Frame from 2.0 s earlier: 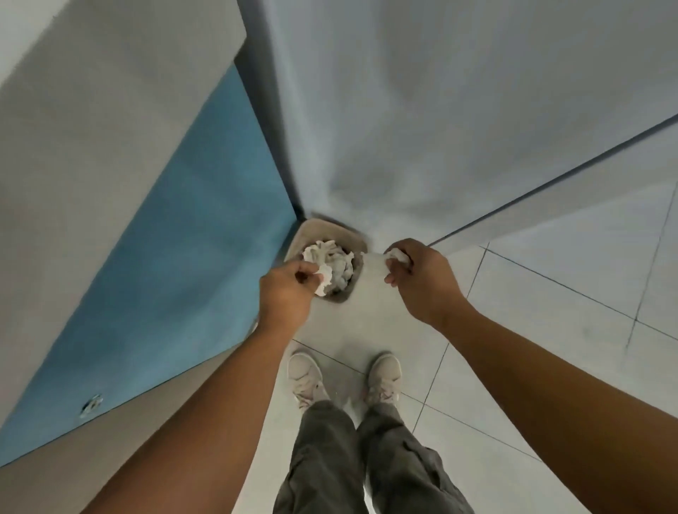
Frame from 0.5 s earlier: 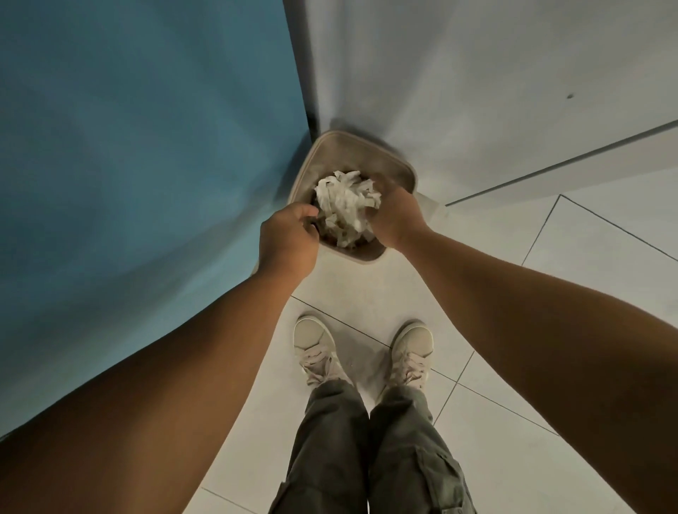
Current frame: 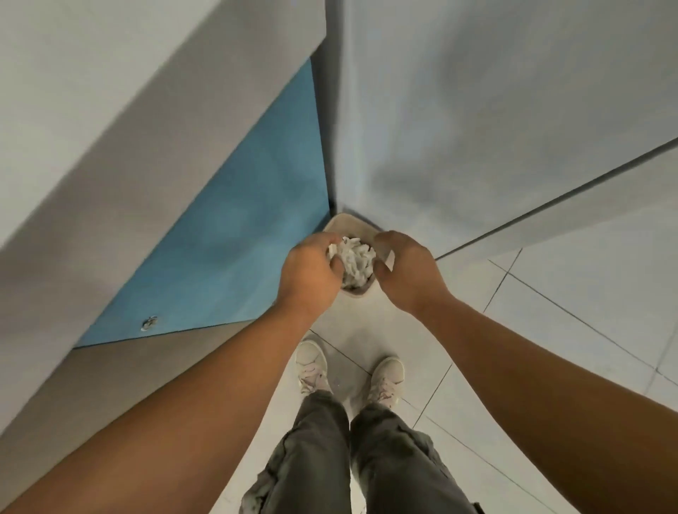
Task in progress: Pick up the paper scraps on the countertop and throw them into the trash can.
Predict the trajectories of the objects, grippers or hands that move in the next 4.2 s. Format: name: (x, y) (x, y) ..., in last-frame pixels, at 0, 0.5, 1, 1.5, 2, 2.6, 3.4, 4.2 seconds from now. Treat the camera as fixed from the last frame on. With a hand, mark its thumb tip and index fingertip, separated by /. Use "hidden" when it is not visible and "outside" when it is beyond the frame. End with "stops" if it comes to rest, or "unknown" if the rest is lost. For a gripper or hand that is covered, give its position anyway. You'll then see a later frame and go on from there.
small white paper scrap: hidden outside outside outside outside outside outside (338, 255)
white paper wad: hidden hidden outside outside outside outside outside (393, 242)
left hand: (337, 255)/(339, 238) (162, 175)/(138, 82) unknown
right hand: (378, 261)/(375, 241) (287, 173)/(270, 99) unknown

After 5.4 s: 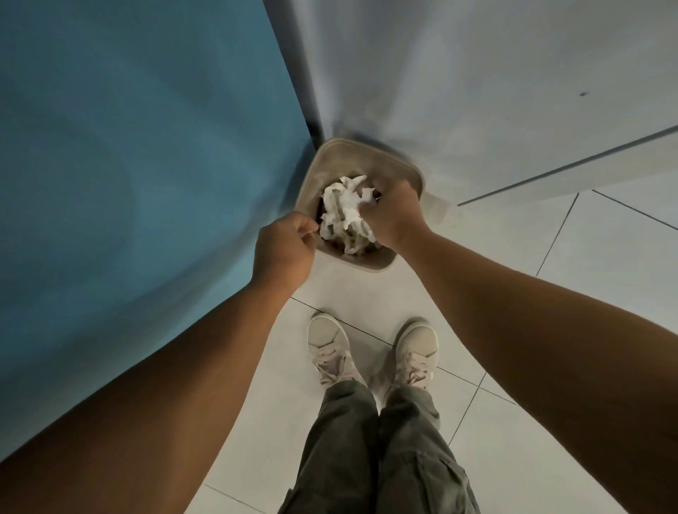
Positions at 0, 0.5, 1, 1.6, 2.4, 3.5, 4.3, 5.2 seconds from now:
left hand: (308, 233)/(315, 227) (314, 247)/(315, 230) unknown
right hand: (369, 205)/(358, 190) (385, 227)/(377, 193) unknown

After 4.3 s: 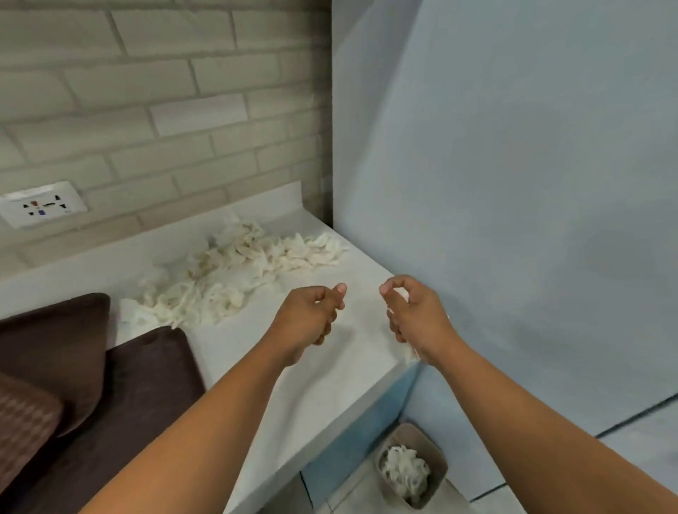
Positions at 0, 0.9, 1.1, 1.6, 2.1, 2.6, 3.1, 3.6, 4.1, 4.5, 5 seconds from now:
small white paper scrap: hidden (429, 454) (419, 463) (424, 471) hidden hidden hidden hidden hidden hidden hidden
torn white paper strip: (409, 350) (466, 465) (455, 466) (450, 509) (424, 478) hidden hidden hidden hidden hidden hidden
small crumpled paper scrap: (155, 278) (155, 278) (155, 278) (155, 278) (155, 278) (155, 278) (155, 278) (155, 278) (155, 278) (155, 278) (119, 270)
left hand: (345, 283)/(339, 312) (415, 463)/(428, 456) (412, 471)/(416, 461) (416, 477)/(424, 467) (392, 462)/(398, 447) (393, 460)/(396, 447) (438, 424)/(437, 404) (407, 338)/(404, 315) (218, 305)/(216, 288) (141, 289)/(140, 277) (154, 278)/(160, 281)
right hand: (383, 285)/(385, 298) (475, 470)/(460, 455) (458, 471)/(454, 461) (451, 496)/(448, 489) (423, 468)/(422, 460) (417, 470)/(417, 458) (454, 436)/(453, 417) (431, 336)/(426, 313) (266, 305)/(260, 284) (196, 294)/(194, 278) (194, 277)/(192, 268)

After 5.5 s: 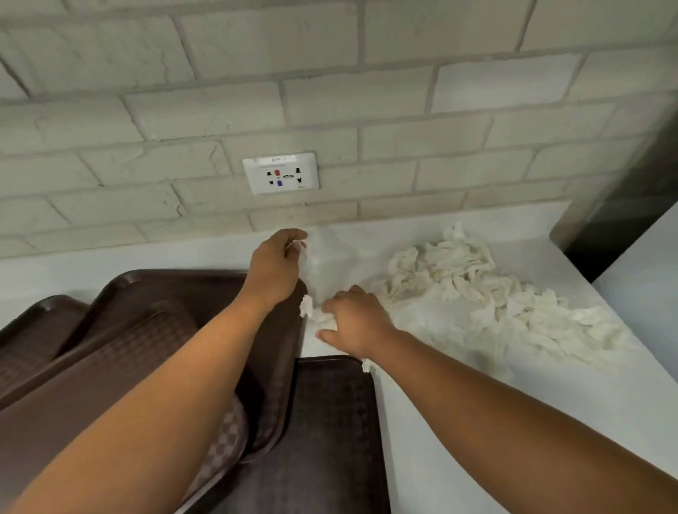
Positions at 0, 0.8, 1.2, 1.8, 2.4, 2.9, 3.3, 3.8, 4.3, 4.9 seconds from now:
small crumpled paper scrap: (298, 247) (261, 300) hidden hidden hidden hidden outside outside hidden hidden
torn white paper scrap: (315, 312) (322, 318) (376, 269) outside outside outside outside outside hidden hidden
left hand: (293, 242)/(305, 236) (256, 273)/(267, 276) (301, 274)/(310, 292) (677, 465)/(613, 513) outside outside outside outside outside outside
right hand: (318, 329)/(322, 306) (331, 312)/(326, 315) (377, 270)/(372, 262) outside outside outside outside outside outside outside

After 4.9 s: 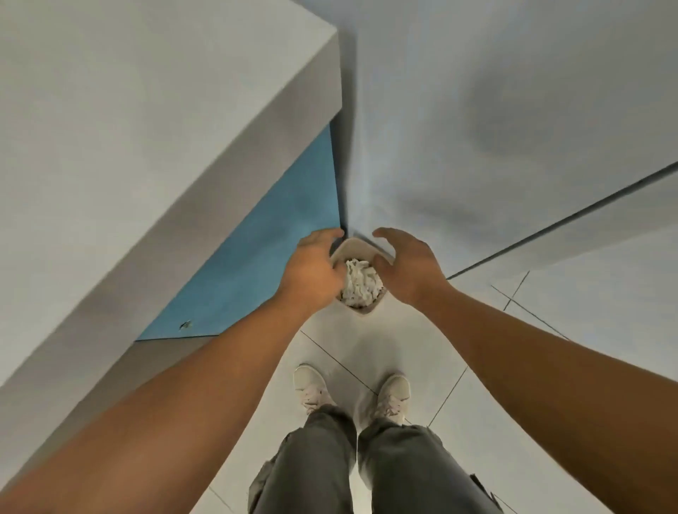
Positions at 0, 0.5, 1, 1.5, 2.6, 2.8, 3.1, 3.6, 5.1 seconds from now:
left hand: (340, 260)/(340, 231) (87, 66)/outside outside outside outside outside outside (339, 218)/(303, 280) (344, 280)/(346, 269)
right hand: (379, 254)/(374, 236) (197, 75)/(169, 18) outside outside outside outside outside/(226, 26) (393, 225)/(395, 260) (367, 273)/(367, 266)

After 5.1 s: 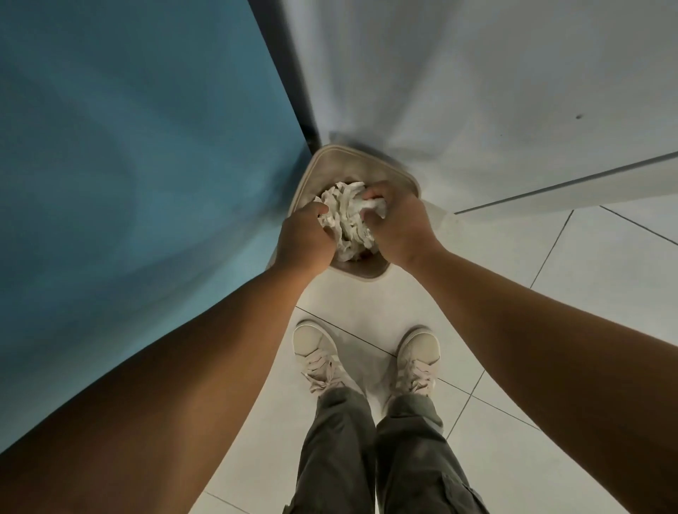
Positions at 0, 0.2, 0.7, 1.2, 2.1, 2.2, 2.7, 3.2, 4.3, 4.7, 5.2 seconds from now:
left hand: (326, 229)/(326, 206) (326, 232)/(324, 211) (348, 222)/(331, 187) unknown
right hand: (367, 209)/(364, 194) (357, 210)/(359, 179) (405, 256)/(399, 200) unknown

